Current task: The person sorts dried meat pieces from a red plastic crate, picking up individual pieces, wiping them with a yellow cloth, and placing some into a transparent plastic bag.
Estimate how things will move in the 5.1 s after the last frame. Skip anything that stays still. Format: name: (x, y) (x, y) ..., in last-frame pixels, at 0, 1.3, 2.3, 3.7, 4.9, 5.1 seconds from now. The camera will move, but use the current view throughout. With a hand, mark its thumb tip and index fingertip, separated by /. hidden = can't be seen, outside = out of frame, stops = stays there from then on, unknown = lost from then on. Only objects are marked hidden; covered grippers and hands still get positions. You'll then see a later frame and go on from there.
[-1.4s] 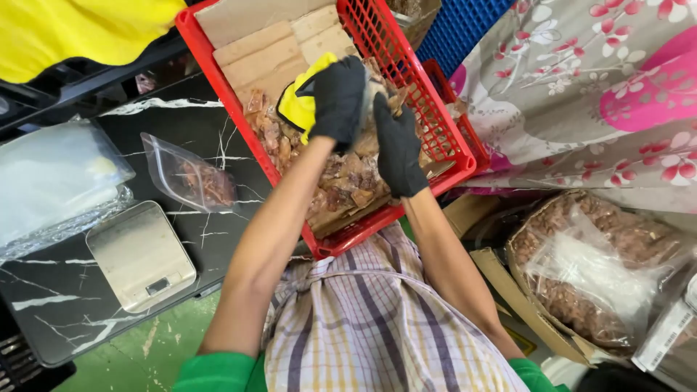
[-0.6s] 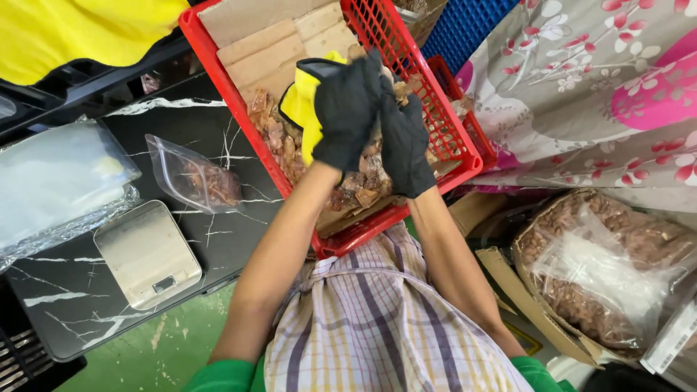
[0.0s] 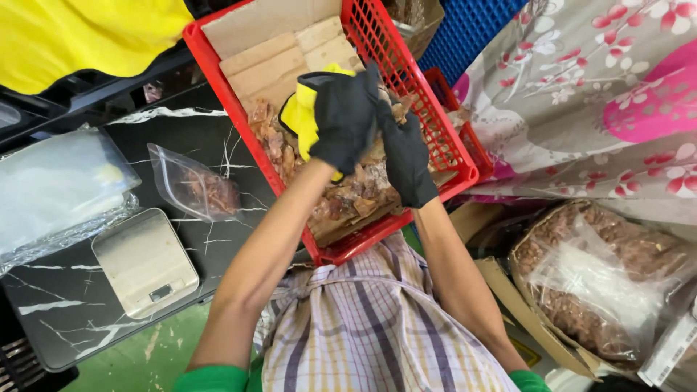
yellow and grey cloth: (306, 109) (320, 107) (330, 135) (296, 117) (320, 122) (312, 120)
pale flat dried meat piece: (386, 96) (402, 103) (391, 125) (372, 111) (396, 158) (394, 160)
tan elongated dried meat piece: (401, 109) (398, 148) (403, 170) (379, 162) (388, 195) (385, 197)
left hand: (373, 64)/(368, 88) (394, 89)/(393, 104) (377, 90)/(352, 100) (360, 83)/(354, 69) (283, 94)/(283, 74) (279, 88)/(273, 85)
right hand: (384, 116)/(384, 102) (396, 126)/(400, 109) (411, 133)/(411, 118) (389, 123)/(387, 110) (425, 125)/(378, 115) (432, 120)/(378, 114)

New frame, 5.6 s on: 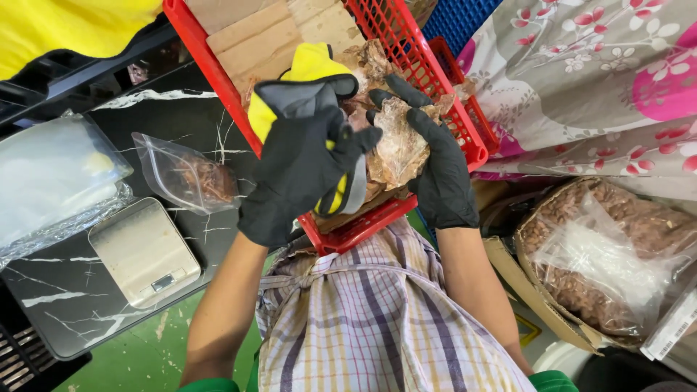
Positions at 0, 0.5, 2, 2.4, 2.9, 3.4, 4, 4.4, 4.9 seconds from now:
yellow and grey cloth: (309, 107) (319, 110) (334, 138) (333, 113) (327, 156) (365, 134) (311, 90) (314, 88) (319, 97)
pale flat dried meat piece: (394, 137) (384, 131) (291, 96) (314, 124) (310, 107) (328, 92) (302, 120) (302, 121) (315, 130)
tan elongated dried meat piece: (383, 171) (481, 110) hidden hidden hidden hidden hidden hidden hidden
left hand: (369, 128)/(341, 137) (366, 124)/(340, 135) (301, 61)/(283, 60) (329, 91)/(320, 84) (326, 98)/(326, 82) (337, 71)/(320, 63) (303, 121)/(301, 115) (306, 130)/(308, 124) (314, 118)/(308, 111)
right hand: (403, 92)/(399, 79) (507, 68)/(480, 59) (364, 118)/(377, 139) (333, 152)/(337, 126) (344, 154)/(340, 143) (412, 97)/(391, 72) (318, 119)/(313, 98) (312, 110)/(311, 89) (330, 115)/(342, 98)

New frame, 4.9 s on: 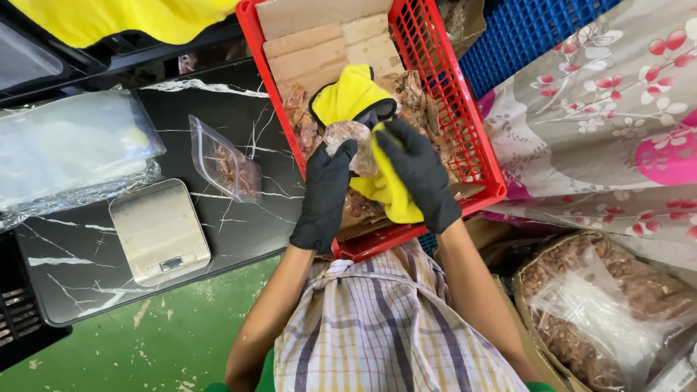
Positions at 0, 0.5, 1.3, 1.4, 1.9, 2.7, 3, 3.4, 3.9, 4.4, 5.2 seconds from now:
yellow and grey cloth: (365, 118) (363, 119) (367, 124) (369, 126) (363, 120) (390, 142) (357, 123) (377, 127) (367, 119) (361, 122) (367, 131)
pale flat dried meat piece: (351, 146) (349, 148) (358, 148) (353, 146) (364, 144) (358, 138) (359, 145) (368, 157) (375, 141) hidden hidden
left hand: (354, 135)/(347, 128) (356, 142)/(339, 134) (367, 136)/(359, 130) (363, 137)/(353, 132) (379, 135)/(364, 122) (365, 129)/(353, 111) (361, 148)/(370, 132) (374, 145)/(364, 128) (383, 156)/(386, 130) (365, 155)/(371, 154) (378, 161)/(381, 139)
right hand: (373, 135)/(383, 121) (357, 112)/(372, 107) (391, 138)/(397, 123) (383, 147)/(388, 128) (395, 118)/(413, 113) (421, 106)/(434, 86) (348, 139)/(365, 147) (379, 119)/(385, 113) (395, 105)/(390, 110) (358, 149)/(363, 151) (367, 114)/(372, 110)

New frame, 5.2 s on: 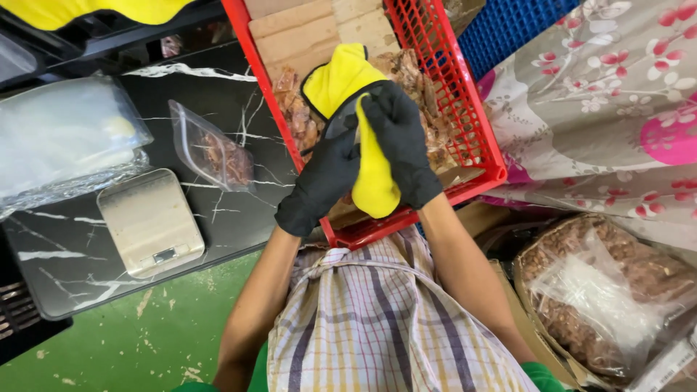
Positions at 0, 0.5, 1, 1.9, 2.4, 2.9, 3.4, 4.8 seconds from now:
yellow and grey cloth: (355, 111) (357, 114) (393, 115) (342, 97) (343, 85) (364, 131) (359, 127) (341, 96)
pale flat dried meat piece: hidden hidden (357, 102) (344, 104) (362, 99) (383, 108) (381, 109) (367, 108)
left hand: (368, 143)/(371, 119) (359, 134)/(359, 113) (335, 128)/(332, 99) (339, 128)/(334, 103) (341, 127)/(337, 103) (337, 142)/(345, 126) (330, 133)/(335, 119) (341, 108)/(343, 101)
right hand: (355, 92)/(360, 87) (356, 111)/(373, 117) (409, 83)/(418, 95) (354, 112)/(351, 104) (350, 134)/(347, 122) (414, 116)/(408, 112) (394, 121)/(401, 114) (375, 183)/(363, 162)

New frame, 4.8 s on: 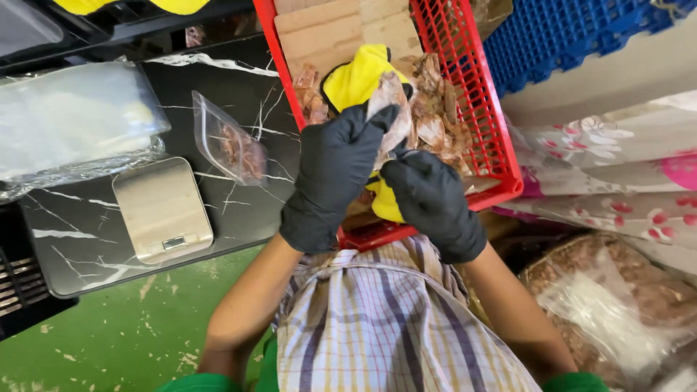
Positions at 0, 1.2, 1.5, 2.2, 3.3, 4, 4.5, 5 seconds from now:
yellow and grey cloth: (365, 98) (412, 26) (379, 71) stops
pale flat dried meat piece: (390, 112) (344, 103) (404, 141) hidden (399, 153) (394, 154) (399, 160) (409, 157)
left hand: (364, 111)/(367, 103) (347, 105)/(341, 100) (412, 146)/(402, 130) (408, 164)/(409, 151) (399, 156)/(386, 147) (379, 161)/(376, 148) (380, 150)/(380, 143) (376, 151)/(390, 145)
right hand: (391, 188)/(381, 165) (448, 66)/(454, 59) (421, 126)/(420, 112) (486, 123)/(490, 112) (421, 151)/(417, 141) (384, 159)/(391, 138) (383, 156)/(399, 156) (422, 188)/(424, 173)

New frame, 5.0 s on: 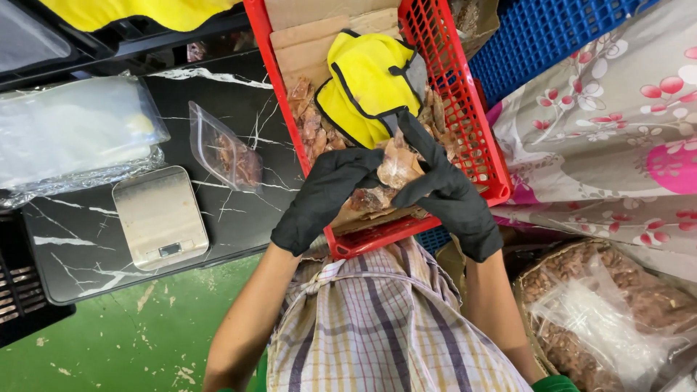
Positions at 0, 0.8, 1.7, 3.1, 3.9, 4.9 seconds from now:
yellow and grey cloth: (369, 85) (366, 75) (371, 58) (388, 60) (372, 60) (390, 74)
pale flat dried meat piece: (399, 164) (356, 136) (329, 81) (416, 135) (347, 114) (459, 102)
left hand: (367, 159)/(381, 153) (340, 125)/(338, 133) (323, 87)/(315, 113) (387, 143)/(400, 117) (343, 97)/(349, 73) (461, 101)/(459, 84)
right hand: (411, 193)/(412, 178) (369, 122)/(387, 93) (386, 26)/(399, 13) (428, 124)/(431, 109) (374, 79)/(393, 55) (448, 105)/(454, 81)

